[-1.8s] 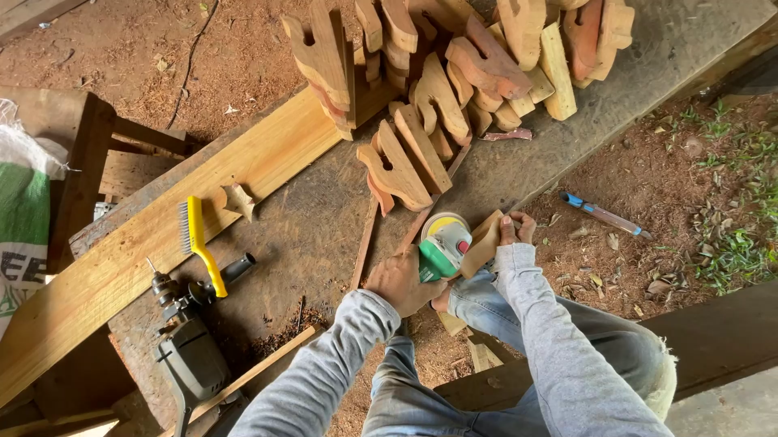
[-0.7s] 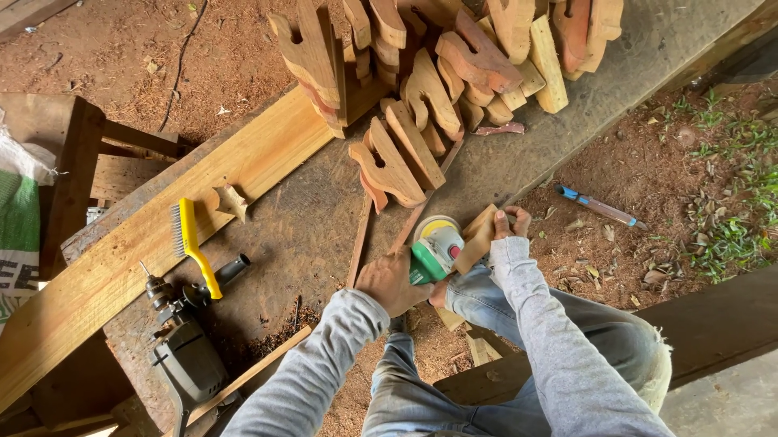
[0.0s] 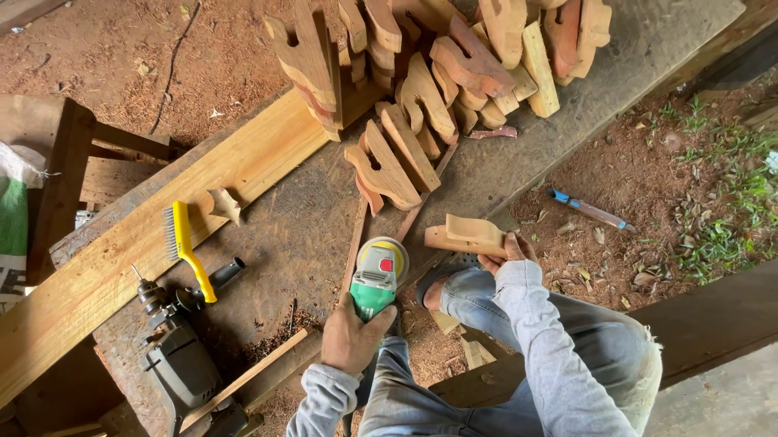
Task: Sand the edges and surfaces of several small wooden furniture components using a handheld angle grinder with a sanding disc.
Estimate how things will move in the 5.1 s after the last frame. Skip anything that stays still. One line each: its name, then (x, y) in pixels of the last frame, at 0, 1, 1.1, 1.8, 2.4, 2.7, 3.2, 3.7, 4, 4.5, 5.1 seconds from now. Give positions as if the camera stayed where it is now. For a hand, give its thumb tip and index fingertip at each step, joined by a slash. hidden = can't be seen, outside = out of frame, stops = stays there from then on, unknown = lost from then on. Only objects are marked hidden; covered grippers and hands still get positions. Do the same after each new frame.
green angle grinder: (372, 295) (416, 261) (415, 262) (390, 279) (434, 257) (427, 257) (422, 260) (435, 256) (431, 256) (430, 251) (435, 255)
forked wooden piece: (466, 237) (461, 244) (461, 244) (459, 250) (444, 247) stops
left hand: (390, 313)/(371, 303) (442, 279)/(409, 265) (442, 279)/(409, 266) (410, 297)/(383, 287) (454, 275)/(421, 263) (450, 278)/(413, 266) (443, 279)/(411, 267) (458, 278)/(424, 264) (462, 272)/(424, 263) (450, 269)/(430, 257) (460, 273)/(426, 263)
right hand: (514, 238)/(512, 234) (500, 235)/(502, 232) (500, 235)/(502, 232) (472, 273)/(480, 245) (449, 266)/(459, 245) (445, 262)/(452, 245) (443, 261)/(455, 243) (437, 259)/(451, 243) (433, 259)/(446, 241) (446, 259)/(459, 245) (443, 261)/(455, 243)

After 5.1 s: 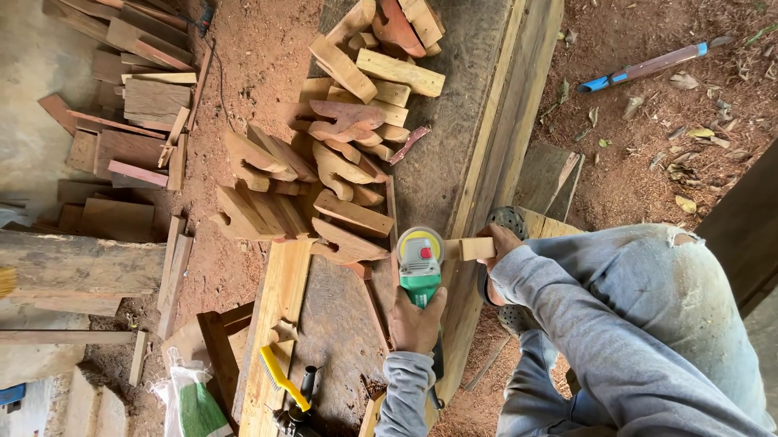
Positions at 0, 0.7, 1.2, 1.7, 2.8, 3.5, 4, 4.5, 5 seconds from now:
green angle grinder: (421, 284) (411, 286) (417, 285) (423, 285) (414, 287) (414, 288) (396, 314) (411, 317) (398, 344)
forked wooden piece: (466, 249) (467, 246) (466, 246) (467, 246) (464, 246) (467, 247) (506, 240) (533, 239) (477, 256)
left hand: (447, 289)/(423, 292) (440, 286)/(422, 291) (445, 288)/(428, 292) (446, 292)/(429, 286) (436, 292)/(422, 287) (450, 289)/(427, 295) (419, 325)/(415, 321) (434, 330)/(426, 318) (422, 350)/(413, 337)
right hand: (480, 259)/(479, 237) (472, 258)/(475, 237) (471, 259)/(474, 237) (477, 253)/(480, 236) (479, 258)/(479, 237) (473, 258)/(477, 236) (522, 247)/(485, 205) (559, 274)/(530, 219) (506, 280)/(489, 242)

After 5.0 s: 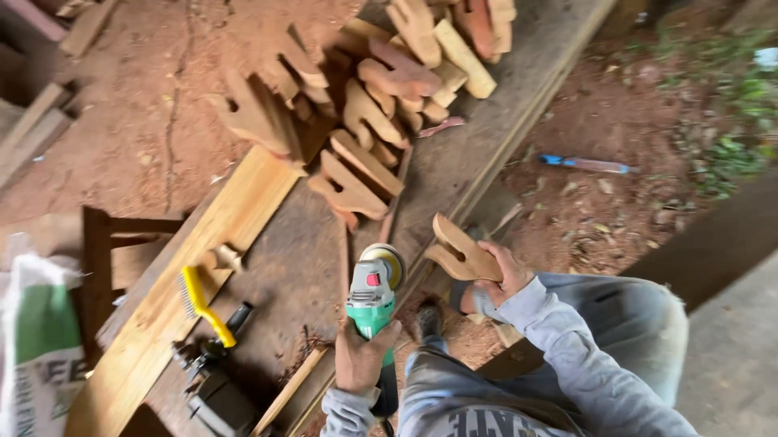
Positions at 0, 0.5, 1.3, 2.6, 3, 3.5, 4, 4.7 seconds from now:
green angle grinder: (370, 314) (368, 337) (461, 292) (398, 284) (430, 287) (463, 291) (446, 293) (400, 288)
forked wooden piece: (463, 254) (440, 250) (434, 257) (447, 262) (459, 262) (430, 257) (424, 251) (446, 260)
left hand: (397, 327)/(384, 312) (394, 348)/(376, 337) (479, 312)/(455, 294) (420, 297)/(406, 290) (451, 304)/(432, 292) (486, 308)/(464, 294) (468, 312)/(447, 293) (423, 302)/(408, 287)
right hand: (480, 284)/(482, 245) (462, 273)/(464, 241) (481, 256)/(474, 251) (466, 278)/(469, 252) (466, 278)/(467, 252) (466, 274)/(467, 252) (472, 265)/(469, 247) (465, 277)/(468, 249)

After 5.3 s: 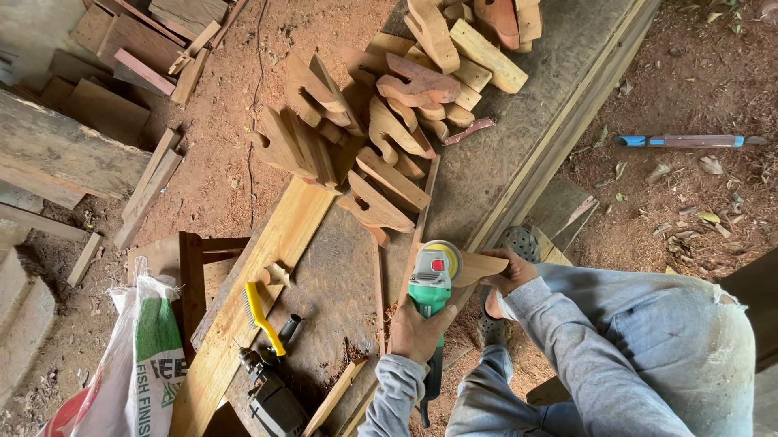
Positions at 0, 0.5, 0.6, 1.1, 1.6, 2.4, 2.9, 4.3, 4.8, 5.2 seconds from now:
green angle grinder: (429, 296) (449, 296) (453, 296) (476, 295) (443, 292) (400, 299) (435, 295) (391, 324) (466, 300) (455, 299)
forked wooden piece: (472, 266) (483, 262) (487, 262) (451, 263) (481, 265) (469, 265) (472, 248) (464, 242) (446, 257) (437, 259)
left hand: (451, 311)/(433, 303) (472, 312)/(454, 300) (476, 313)/(455, 296) (499, 310)/(472, 302) (467, 305)/(442, 298) (432, 299)/(413, 299) (456, 311)/(439, 295) (417, 330)/(407, 320) (489, 320)/(468, 301) (478, 319)/(458, 297)
right hand: (485, 283)/(484, 257) (483, 280)/(483, 255) (480, 280)/(483, 255) (487, 277)/(484, 253) (490, 285)/(488, 254) (515, 297)/(495, 259) (482, 268)/(486, 238) (491, 265)/(486, 235) (484, 276)/(479, 262) (479, 283)/(478, 255)

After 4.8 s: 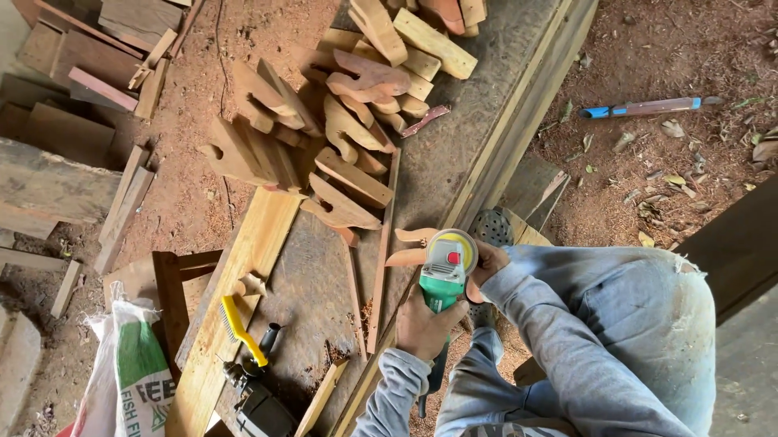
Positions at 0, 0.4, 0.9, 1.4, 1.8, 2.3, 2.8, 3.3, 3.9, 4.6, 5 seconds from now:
green angle grinder: (440, 289) (429, 289) (402, 293) (374, 304) (388, 292) (415, 287) (434, 288) (435, 290) (386, 288) (448, 291) (422, 293)
forked wooden piece: (423, 249) (414, 251) (448, 251) (443, 252) (445, 254) (456, 255) (422, 253) (419, 257) (441, 252) (430, 250) (457, 249)
left hand: (462, 307)/(442, 290) (452, 306)/(433, 287) (426, 304)/(409, 290) (398, 307)/(389, 301) (410, 301)/(398, 288) (436, 301)/(422, 289) (459, 304)/(442, 287) (460, 305)/(443, 286) (425, 290)/(398, 291) (468, 308)/(445, 292) (452, 301)/(424, 297)

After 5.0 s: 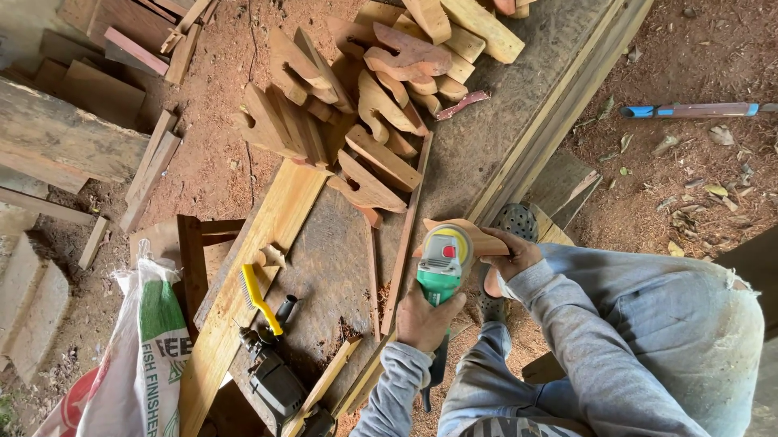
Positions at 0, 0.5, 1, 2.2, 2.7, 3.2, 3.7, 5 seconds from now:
green angle grinder: (438, 283) (414, 281) (393, 285) (386, 301) (388, 297) (389, 292) (372, 304) (442, 284)
forked wooden piece: (475, 240) (471, 237) (470, 238) (467, 234) (715, 146) outside hidden hidden
forked wooden piece: (367, 187) (367, 187) (367, 187) (367, 187) (367, 187) (367, 187) (367, 187) (493, 237)
left hand: (469, 295)/(439, 286) (443, 293)/(417, 289) (426, 291)/(401, 292) (411, 307)/(405, 301) unknown
right hand: (476, 258)/(478, 230) (503, 245)/(501, 228) (480, 247)/(490, 252) (495, 251)/(497, 219) (769, 201)/(767, 189) outside (531, 233)/(530, 189) (480, 260)/(478, 228)

